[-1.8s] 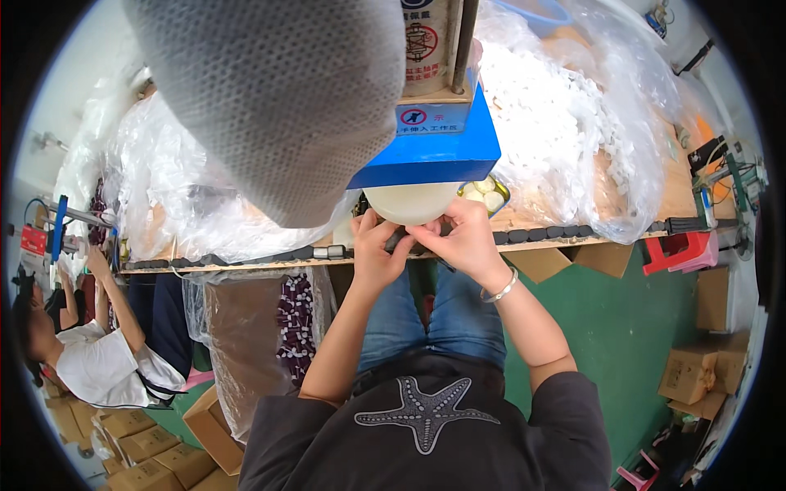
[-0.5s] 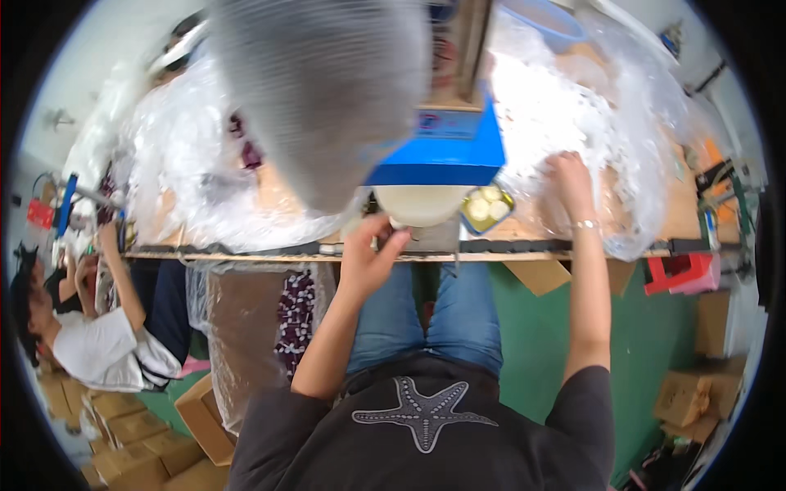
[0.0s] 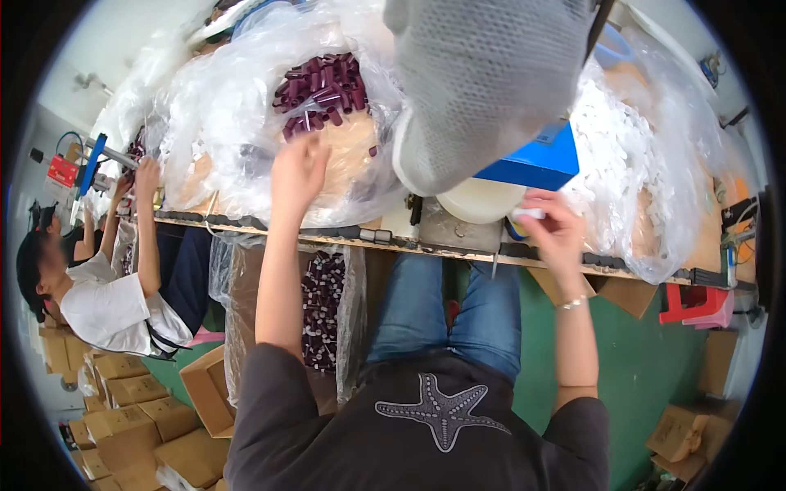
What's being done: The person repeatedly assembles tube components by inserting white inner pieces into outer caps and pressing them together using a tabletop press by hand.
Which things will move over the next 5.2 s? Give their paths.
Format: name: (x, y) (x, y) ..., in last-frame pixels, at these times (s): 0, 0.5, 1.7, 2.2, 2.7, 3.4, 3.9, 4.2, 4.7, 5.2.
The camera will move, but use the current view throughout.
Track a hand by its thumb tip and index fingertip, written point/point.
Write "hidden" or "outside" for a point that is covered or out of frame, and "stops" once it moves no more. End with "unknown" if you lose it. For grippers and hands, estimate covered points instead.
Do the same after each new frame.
purple tube cap: hidden (335, 144) (455, 231) (447, 232) (440, 233) (441, 235) (446, 234) (444, 235) (458, 233) (446, 234)
white inner piece: (531, 214) (460, 234) hidden hidden hidden hidden hidden hidden hidden hidden
white inner piece: hidden hidden hidden hidden hidden (541, 213) (497, 223) (462, 228) stops
left hand: (329, 156)/(321, 145) (336, 149)/(339, 145) (463, 239)/(466, 209) (460, 240)/(463, 223) (455, 238)/(456, 224) (457, 238)/(458, 226) (460, 238)/(463, 222) (460, 239)/(466, 221) (455, 244)/(448, 215) (462, 240)/(458, 220)
right hand: (523, 219)/(527, 206) (457, 236)/(474, 238) (503, 277)/(507, 255) (526, 264)/(529, 247) (653, 209)/(654, 206) (547, 219)/(546, 213) (508, 224)/(511, 215) (466, 226)/(471, 206) (496, 257)/(511, 227) (552, 246)/(554, 218)

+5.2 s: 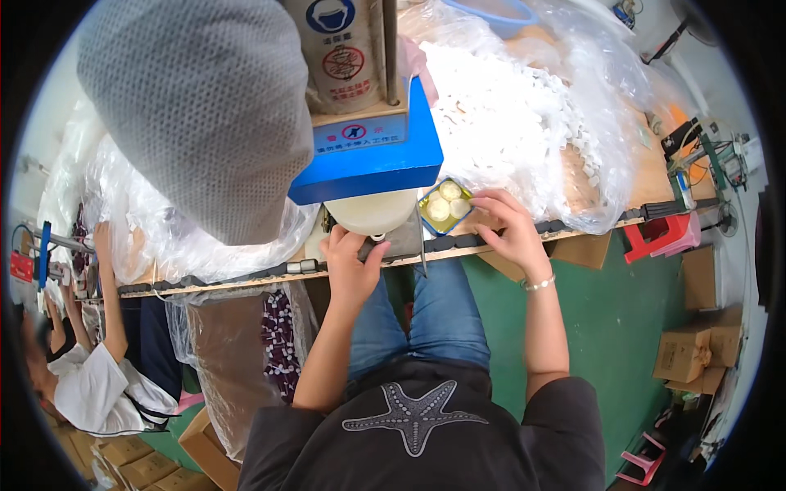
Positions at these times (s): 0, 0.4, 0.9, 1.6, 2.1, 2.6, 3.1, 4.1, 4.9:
purple tube cap: (368, 247) (321, 268) hidden hidden hidden hidden hidden hidden hidden
purple tube cap: hidden hidden hidden hidden (346, 266) (370, 256) (356, 249) (368, 251) (369, 249)
white inner piece: (377, 237) (314, 266) hidden hidden hidden hidden hidden hidden hidden
white inner piece: hidden hidden hidden hidden hidden hidden hidden (475, 198) (410, 224)
left hand: (386, 248)/(376, 230) (333, 276)/(325, 261) (259, 355)/(254, 356) (233, 177)/(221, 175) (348, 276)/(333, 261) (377, 267)/(371, 243) (375, 246)/(365, 232) (384, 246)/(374, 233) (384, 246)/(377, 231)
right hand: (481, 228)/(474, 201) (466, 230)/(445, 188) (507, 139)/(503, 129) (385, 245)/(387, 235) (390, 257)/(397, 238) (396, 283)/(394, 256) (576, 176)/(579, 174) (480, 203)/(476, 190) (411, 224)/(414, 214)

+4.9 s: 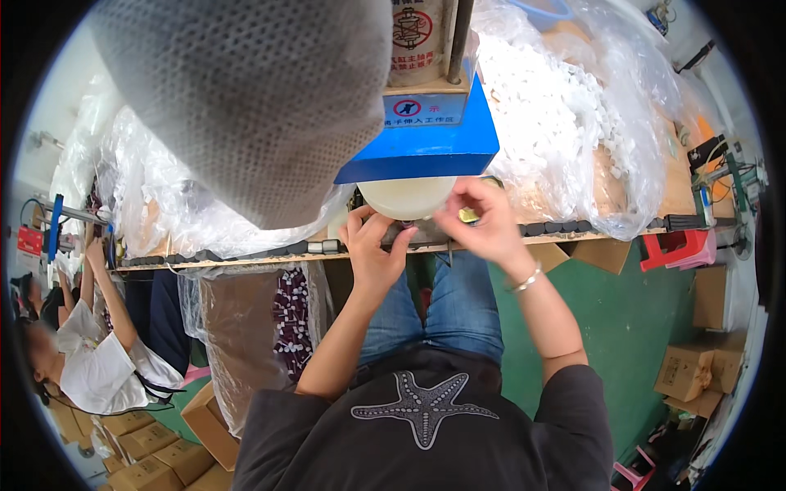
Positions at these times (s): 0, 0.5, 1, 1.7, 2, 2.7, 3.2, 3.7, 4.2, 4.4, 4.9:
purple tube cap: (394, 233) (395, 232) (370, 243) (338, 259) hidden hidden hidden hidden hidden hidden hidden
white inner piece: (440, 211) (408, 223) (380, 234) (347, 249) hidden hidden hidden hidden hidden hidden hidden
left hand: (410, 232)/(405, 216) (407, 234)/(403, 214) (402, 252)/(378, 223) (345, 272)/(338, 258) (262, 275)/(259, 268) (290, 187)/(283, 171) (407, 230)/(405, 212) (410, 232)/(409, 214) (400, 233)/(398, 221) (401, 234)/(398, 224) (394, 234)/(401, 218)
right hand: (441, 211)/(445, 202) (412, 227)/(412, 207) (514, 246)/(519, 220) (528, 136)/(530, 135) (517, 140)/(521, 132) (407, 231)/(420, 225) (453, 259)/(454, 238) (454, 268)/(452, 251) (610, 165)/(613, 165) (616, 168)/(622, 175) (586, 161)/(585, 159)

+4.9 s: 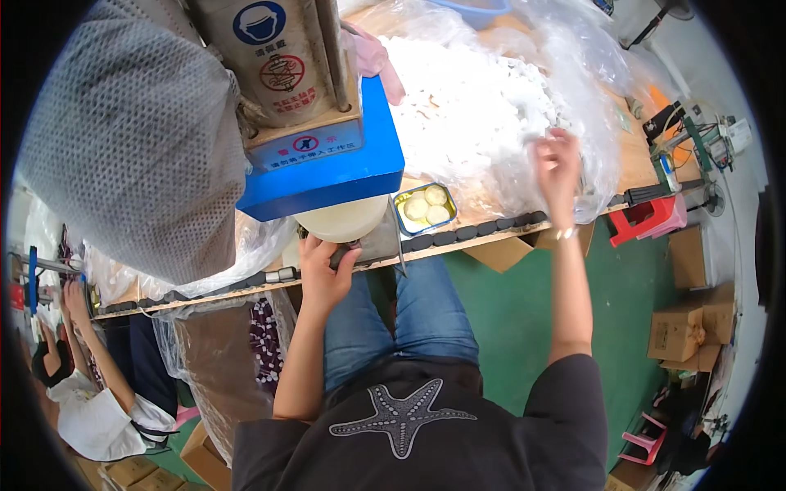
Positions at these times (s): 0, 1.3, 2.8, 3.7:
white inner piece: (544, 149) (360, 239) hidden hidden
white inner piece: hidden hidden (428, 173) (363, 240)
left hand: (348, 253)/(352, 237) (361, 252)/(354, 231) (199, 186)/(196, 192) (320, 262)/(310, 237)
right hand: (535, 152)/(534, 150) (371, 252)/(373, 215) (436, 172)/(434, 166) (365, 244)/(366, 235)

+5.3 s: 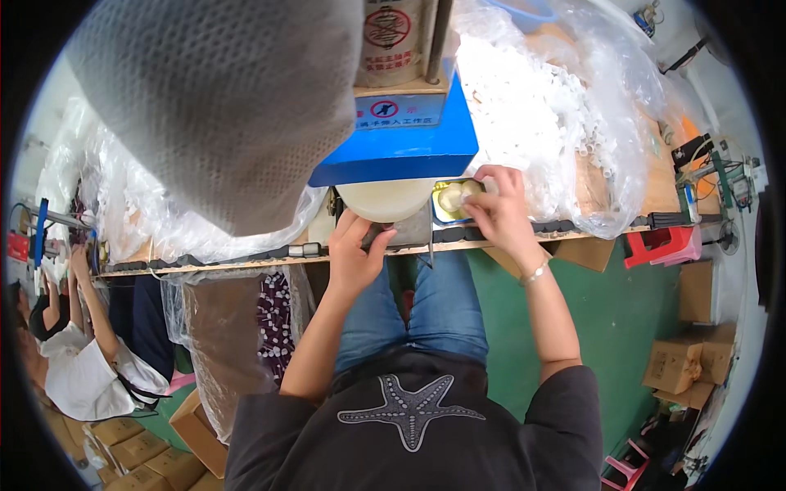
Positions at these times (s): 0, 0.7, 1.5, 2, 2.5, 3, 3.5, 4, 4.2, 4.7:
purple tube cap: (375, 233) (377, 232) (345, 246) (325, 255) hidden hidden hidden hidden hidden hidden
purple tube cap: hidden hidden hidden hidden hidden (241, 168) (368, 225) (366, 232) (369, 232) (375, 233)
white inner piece: (461, 200) (389, 223) (387, 224) (337, 242) hidden hidden hidden hidden hidden hidden
left hand: (387, 233)/(385, 215) (387, 236)/(387, 213) (380, 245)/(368, 221) (328, 268)/(320, 254) (216, 160)/(213, 167) (244, 183)/(235, 161) (368, 236)/(361, 210) (385, 235)/(377, 210) (381, 234)/(378, 218) (389, 233)/(388, 215)
right hand: (471, 209)/(472, 204) (395, 223)/(397, 195) (497, 223)/(500, 208) (501, 137)/(500, 137) (507, 134)/(504, 126) (390, 228)/(396, 223) (429, 234)/(433, 210) (600, 168)/(600, 164) (581, 158)/(580, 157) (484, 194)/(484, 188)

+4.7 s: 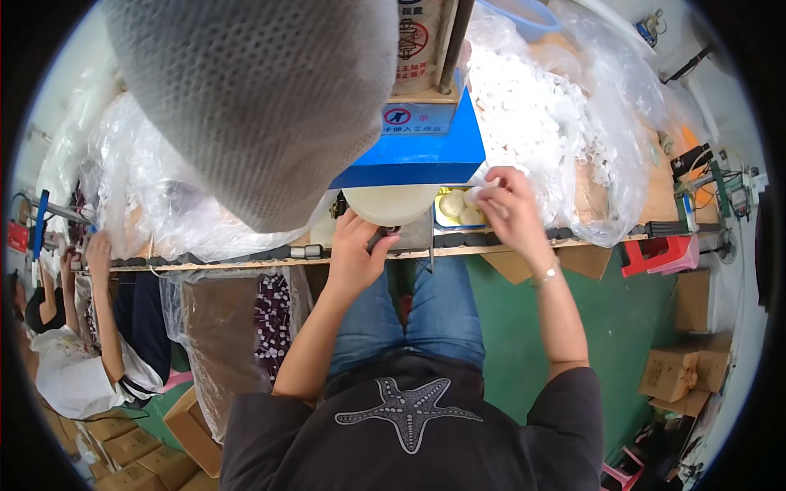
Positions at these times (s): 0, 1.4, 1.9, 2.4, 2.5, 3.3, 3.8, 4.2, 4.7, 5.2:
white inner piece: (476, 196) (390, 228) (385, 226) hidden hidden hidden hidden hidden hidden hidden
white inner piece: hidden hidden hidden hidden hidden (510, 269) (478, 258) (433, 248) (396, 231) (396, 230)
clear plastic bag of purple caps: (215, 221) (215, 221) (215, 221) (215, 221) (215, 221) (248, 123) (228, 153) (237, 156) stops
left hand: (392, 237)/(392, 220) (392, 246)/(382, 220) (390, 239)/(381, 216) (269, 342)/(262, 339) (260, 324)/(255, 321) (165, 30)/(169, 31) (161, 91)/(159, 80) (250, 189)/(251, 167) (257, 206)/(257, 182) (263, 204)/(255, 190)
right hand: (487, 201)/(487, 196) (424, 252)/(434, 213) (508, 177)/(512, 170) (502, 158)/(505, 157) (507, 158)/(509, 156) (509, 274)/(511, 266) (479, 264)/(477, 243) (438, 256)/(436, 235) (399, 234)/(399, 229) (398, 237)/(391, 222)

